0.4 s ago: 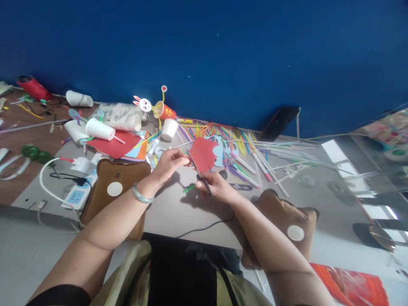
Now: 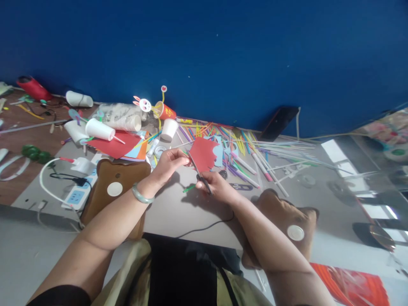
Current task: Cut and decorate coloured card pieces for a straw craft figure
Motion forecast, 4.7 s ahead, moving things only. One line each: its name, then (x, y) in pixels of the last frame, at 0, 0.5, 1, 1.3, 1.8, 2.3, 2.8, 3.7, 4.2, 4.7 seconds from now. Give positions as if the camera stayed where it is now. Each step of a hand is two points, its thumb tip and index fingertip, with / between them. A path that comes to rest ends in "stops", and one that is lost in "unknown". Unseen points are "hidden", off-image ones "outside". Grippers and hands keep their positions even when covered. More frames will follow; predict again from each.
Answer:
dark-handled scissors: (200, 174) (218, 162) (201, 175) (200, 175) (201, 176) (200, 176) (201, 176) (222, 162) (231, 160) (236, 156)
left hand: (190, 159)/(187, 162) (190, 157)/(190, 160) (190, 161)/(189, 161) (189, 162)/(187, 163) (189, 163)/(188, 164) (189, 164)/(188, 165) (190, 163)/(189, 165) (197, 166)/(197, 171) (200, 173)/(198, 174) (207, 195)/(205, 193)
right hand: (193, 184)/(203, 190) (203, 166)/(209, 169) (196, 183)/(203, 187) (197, 186)/(205, 190) (197, 187)/(206, 190) (197, 187)/(206, 190) (196, 187)/(208, 190) (203, 168)/(211, 166) (210, 163)/(218, 163) (221, 154)/(225, 158)

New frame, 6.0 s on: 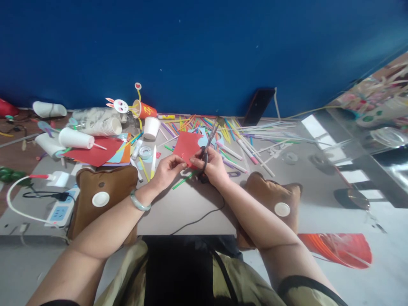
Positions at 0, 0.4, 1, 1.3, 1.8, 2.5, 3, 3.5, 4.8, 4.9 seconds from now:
dark-handled scissors: (207, 149) (204, 152) (205, 151) (205, 151) (188, 161) (183, 169) stops
left hand: (187, 163)/(184, 164) (187, 164)/(181, 160) (182, 158)/(184, 163) (186, 166)/(185, 168) (173, 153)/(172, 155) (169, 153)/(168, 156) (169, 153)/(168, 157) (169, 153)/(169, 156) (170, 158)/(169, 161) (170, 158)/(169, 162)
right hand: (190, 159)/(198, 155) (186, 164)/(194, 159) (188, 162)/(195, 158) (187, 162)/(195, 159) (182, 169)/(189, 173) (180, 178)/(191, 182) (180, 179)/(191, 182) (178, 178)/(193, 182) (181, 182)/(195, 182) (182, 181)/(195, 183)

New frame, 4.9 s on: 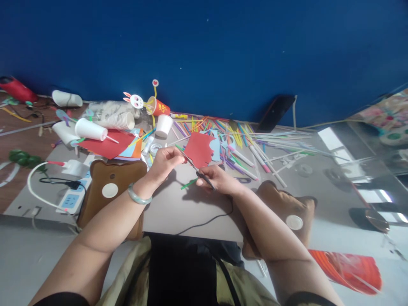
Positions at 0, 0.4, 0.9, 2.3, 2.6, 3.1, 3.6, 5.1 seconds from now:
dark-handled scissors: (198, 172) (203, 161) (195, 168) (195, 168) (195, 168) (195, 168) (212, 157) (209, 158)
left hand: (184, 158)/(182, 161) (186, 154)/(186, 157) (185, 151)/(185, 155) (185, 152)/(186, 155) (185, 151)/(186, 156) (184, 151)/(184, 155) (181, 146)/(180, 150) (162, 173)/(157, 170)
right hand: (194, 182)/(206, 185) (198, 168)/(206, 178) (189, 174)/(197, 183) (191, 175)/(197, 185) (191, 175)/(198, 184) (190, 175)/(200, 185) (200, 163)/(206, 169) (201, 163)/(207, 167)

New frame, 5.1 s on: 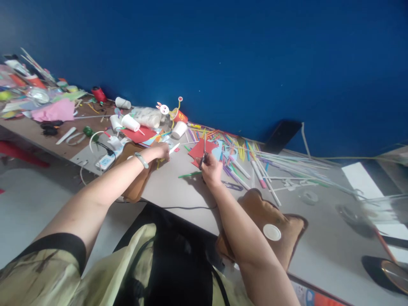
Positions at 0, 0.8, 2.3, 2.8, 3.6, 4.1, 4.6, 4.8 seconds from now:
dark-handled scissors: (205, 155) (206, 154) (212, 155) (213, 154) (216, 153) (210, 157) stops
red card sheet with scalloped edge: (201, 152) (237, 155) (232, 158) stops
white marker pen: (173, 149) (173, 148) (172, 138) (171, 138) stops
left hand: (169, 162)/(165, 158) (168, 159)/(165, 158) (165, 142)/(166, 141) (180, 139)/(180, 140) (196, 156)/(195, 158) (186, 154)/(190, 155) (166, 164)/(166, 162) (165, 161)/(165, 160)
right hand: (197, 156)/(203, 162) (201, 156)/(205, 160) (205, 154)/(210, 161) (206, 154)/(211, 160) (203, 152)/(209, 156) (199, 155)/(206, 158) stops

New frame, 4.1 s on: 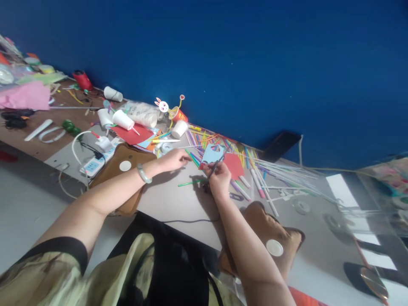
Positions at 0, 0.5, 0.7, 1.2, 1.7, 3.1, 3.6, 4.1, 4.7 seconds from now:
dark-handled scissors: (215, 167) (217, 165) (217, 166) (217, 166) (220, 163) (216, 164) (197, 170) stops
small red card cutout: (202, 167) (204, 165) (204, 165) (204, 165) (204, 165) (199, 166) (192, 153) stops
left hand: (188, 161)/(192, 162) (164, 171)/(164, 168) (163, 167)/(163, 165) (169, 175)/(170, 172) (199, 175)/(194, 170) (200, 167)/(196, 170) (193, 153)/(191, 157) stops
right hand: (203, 165)/(209, 167) (207, 164)/(212, 165) (207, 164)/(212, 166) (207, 164)/(212, 166) (206, 164)/(212, 166) (201, 164)/(208, 168) (186, 174)/(193, 181) (189, 172)/(194, 184) (189, 172)/(194, 184)

